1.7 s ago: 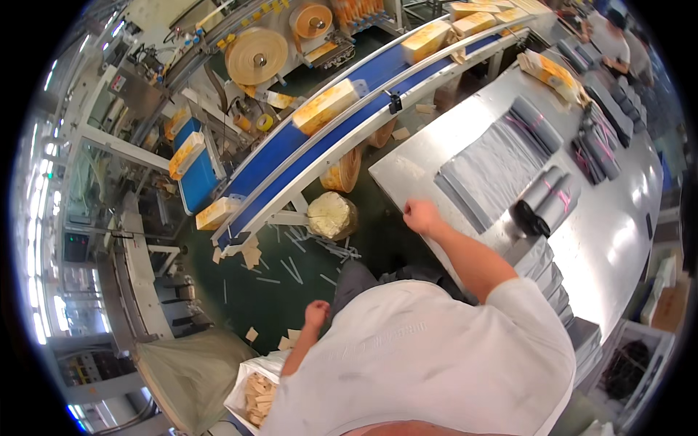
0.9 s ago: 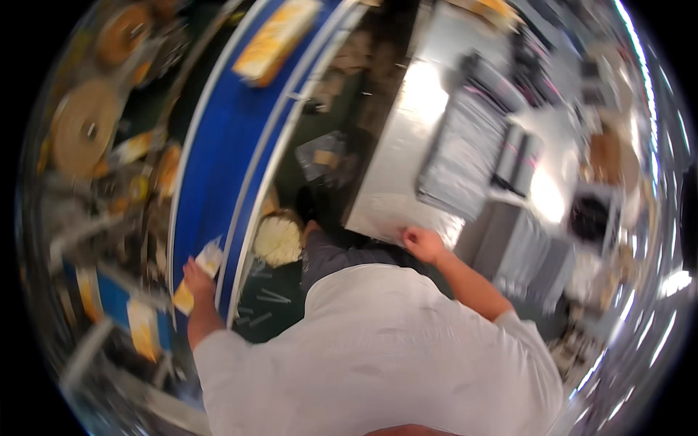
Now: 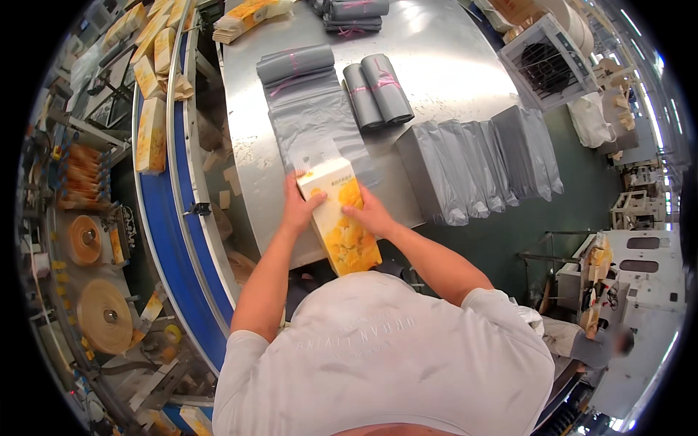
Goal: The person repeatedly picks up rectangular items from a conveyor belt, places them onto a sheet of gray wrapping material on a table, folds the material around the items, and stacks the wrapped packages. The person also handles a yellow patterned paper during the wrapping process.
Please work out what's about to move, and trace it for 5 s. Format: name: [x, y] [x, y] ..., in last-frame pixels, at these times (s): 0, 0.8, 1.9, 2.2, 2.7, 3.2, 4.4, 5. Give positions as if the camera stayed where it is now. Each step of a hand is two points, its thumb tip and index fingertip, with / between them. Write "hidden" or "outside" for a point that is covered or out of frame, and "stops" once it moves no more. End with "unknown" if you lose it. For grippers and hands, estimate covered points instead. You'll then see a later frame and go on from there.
yellow floral tissue pack: [340, 217] [375, 219] [347, 226] hidden hidden hidden hidden hidden
gray plastic mailer bag: [318, 131] [318, 121] [332, 163] [325, 148] [328, 146] [325, 142] [462, 113] [509, 157]
left hand: [318, 194]/[301, 173] [342, 192]/[329, 167] [317, 236]/[314, 237] [315, 220]/[307, 226] [312, 225]/[314, 225] [309, 215]/[319, 208] [366, 203]/[382, 192] [221, 261]/[210, 249]
right hand: [341, 207]/[343, 180] [357, 189]/[346, 160] [372, 231]/[378, 232] [342, 232]/[342, 223] [326, 230]/[326, 226] [399, 224]/[389, 213] [487, 171]/[495, 146] [441, 184]/[444, 172]

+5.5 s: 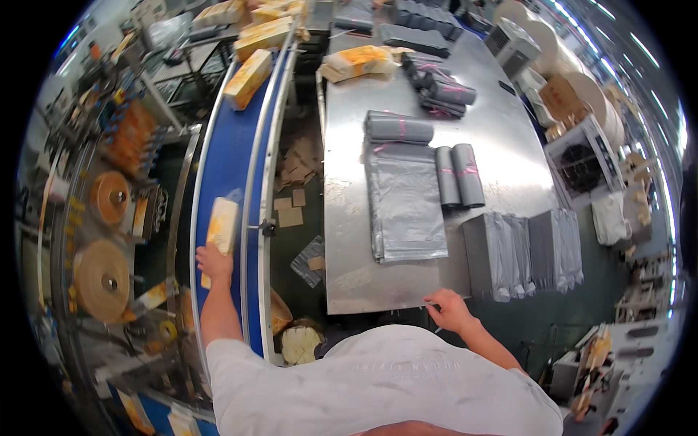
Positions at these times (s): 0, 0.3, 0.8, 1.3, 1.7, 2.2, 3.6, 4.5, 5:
yellow floral tissue pack: [219, 238] [272, 209] [432, 267] [439, 275] [447, 276] [434, 272] hidden hidden hidden
gray plastic mailer bag: [405, 204] [405, 204] [405, 204] [405, 191] [411, 193] [399, 193] [409, 225] [401, 203] [415, 215]
left hand: [225, 255]/[211, 246] [254, 231]/[240, 222] [394, 234]/[372, 213] [400, 254]/[403, 240] [414, 248]/[402, 228] [380, 243]/[376, 234] [372, 293]/[374, 283] [370, 232]/[367, 239] [386, 248]/[386, 242]
right hand: [429, 305]/[427, 299] [415, 288]/[417, 271] [423, 264]/[420, 255] [436, 255]/[425, 237] [440, 257]/[430, 235] [428, 246]/[428, 244] [453, 344]/[452, 341] [419, 235]/[422, 239] [426, 247]/[428, 241]

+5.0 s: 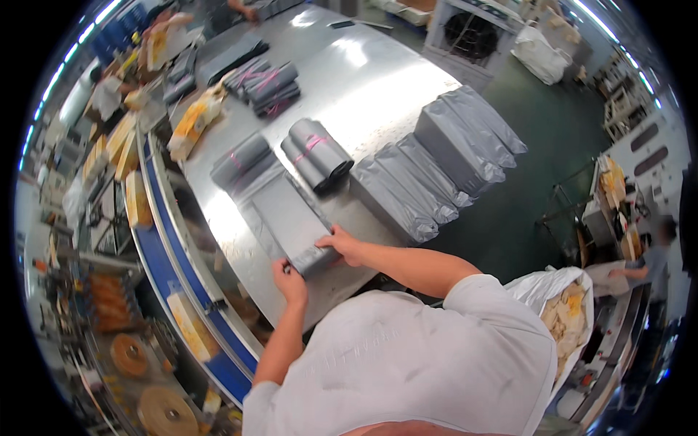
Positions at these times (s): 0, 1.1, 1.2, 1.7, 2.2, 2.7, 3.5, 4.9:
yellow floral tissue pack: hidden outside outside outside [207, 410] [295, 290] [320, 280] [329, 280]
gray plastic mailer bag: [292, 221] [438, 160] stops
gray plastic mailer bag: hidden [282, 218] [282, 218] [282, 218] [282, 218] [282, 218] [279, 214] [296, 232]
left hand: [293, 263]/[291, 258] [279, 412]/[270, 416] [286, 424]/[277, 430] [308, 427]/[285, 429] [219, 407]/[194, 406] [281, 263]/[264, 251] [302, 276]/[295, 259] [310, 299]/[309, 299]
right hand: [317, 243]/[327, 230] [335, 283]/[314, 267] [340, 285]/[319, 268] [341, 285]/[322, 266] [327, 287]/[310, 270] [315, 286]/[309, 250] [336, 244]/[318, 237] [358, 281]/[358, 280]

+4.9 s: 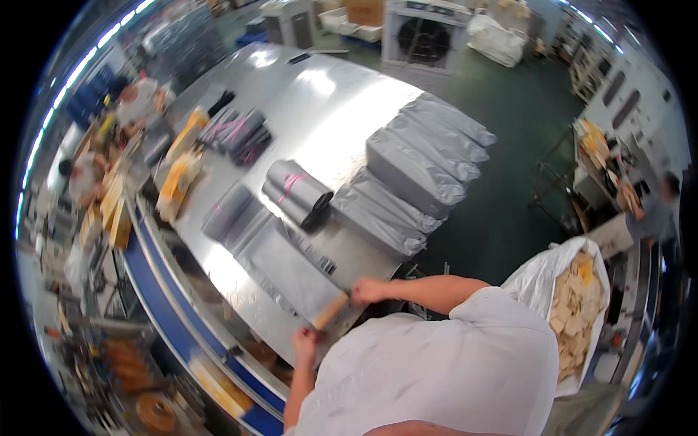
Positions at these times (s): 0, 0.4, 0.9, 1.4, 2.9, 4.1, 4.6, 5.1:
yellow floral tissue pack: hidden hidden hidden hidden hidden outside [287, 322] [326, 309]
gray plastic mailer bag: [292, 272] [277, 255] [287, 258] [278, 258] [382, 191] [392, 194] stops
gray plastic mailer bag: hidden hidden hidden hidden [273, 260] [273, 260] [273, 260] [262, 249]
left hand: [319, 332]/[319, 333] [310, 319]/[311, 319] [314, 323]/[318, 323] [299, 317]/[304, 307] [318, 311]/[319, 307] outside [271, 328]/[258, 319] [287, 292]/[265, 285]
right hand: [360, 306]/[360, 305] [311, 315]/[306, 311] [342, 316]/[346, 313] [355, 277]/[337, 276] [418, 215]/[414, 191] [347, 319]/[335, 310] [312, 315]/[299, 287] [316, 271]/[297, 262]

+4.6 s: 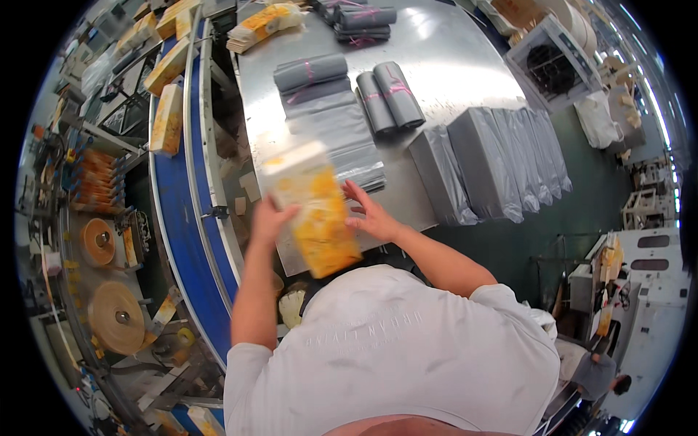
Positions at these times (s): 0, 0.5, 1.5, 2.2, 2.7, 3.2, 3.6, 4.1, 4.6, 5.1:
yellow floral tissue pack: [313, 210] [351, 220] [347, 200] [347, 203] [344, 201] hidden hidden hidden hidden hidden
gray plastic mailer bag: [335, 136] [330, 125] [331, 116] [333, 119] [333, 126] [340, 155] [338, 149] [337, 159] [346, 157] [335, 150]
left hand: [294, 207]/[282, 190] [325, 181]/[308, 161] [333, 175]/[302, 152] [321, 175]/[314, 160] [321, 185]/[315, 185] [317, 223]/[313, 225] [324, 230]/[325, 229] [325, 240]/[320, 224] [323, 230]/[336, 223] [314, 200]/[311, 202]
right hand: [347, 218]/[349, 184] [364, 179]/[351, 159] [357, 152]/[361, 132] [356, 163]/[351, 152] [366, 181]/[365, 177] [376, 221]/[376, 219] [330, 231]/[328, 226] [394, 262]/[396, 256] [402, 217]/[387, 209] [371, 178]/[373, 185]

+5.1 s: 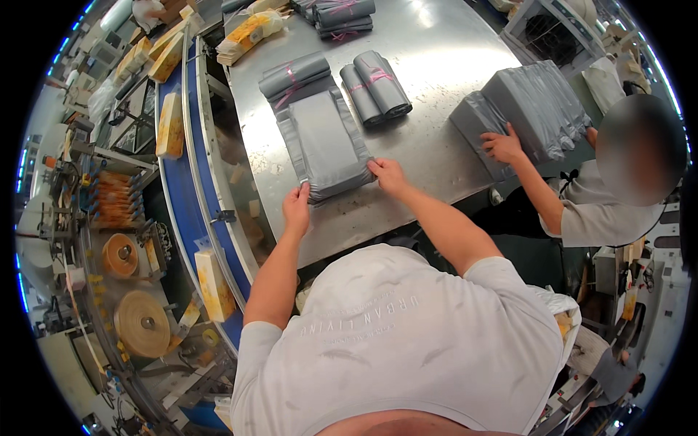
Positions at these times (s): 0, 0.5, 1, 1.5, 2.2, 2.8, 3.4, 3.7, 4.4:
yellow floral tissue pack: [215, 283] [215, 283] [215, 283] [215, 283] [180, 217] [343, 195] [347, 197] [348, 194] [350, 180]
gray plastic mailer bag: [326, 144] [366, 145] [508, 110] [504, 120] [504, 120] hidden hidden hidden hidden
gray plastic mailer bag: hidden [322, 145] [322, 145] [322, 145] [322, 145] [322, 145] [325, 123] [326, 121] [323, 109]
left hand: [314, 193]/[312, 196] [357, 198]/[363, 179] [356, 219]/[361, 213] [241, 270]/[232, 266] [179, 227]/[167, 222] [328, 199]/[308, 179] [329, 172]/[323, 154] [328, 171]/[321, 156] [335, 172]/[320, 153]
right hand: [367, 168]/[370, 175] [401, 159]/[388, 166] [534, 142]/[540, 125] [373, 223]/[367, 209] [381, 226]/[381, 214] [355, 201]/[358, 181] [358, 165]/[347, 142] [365, 164]/[352, 143] [361, 164]/[354, 134]

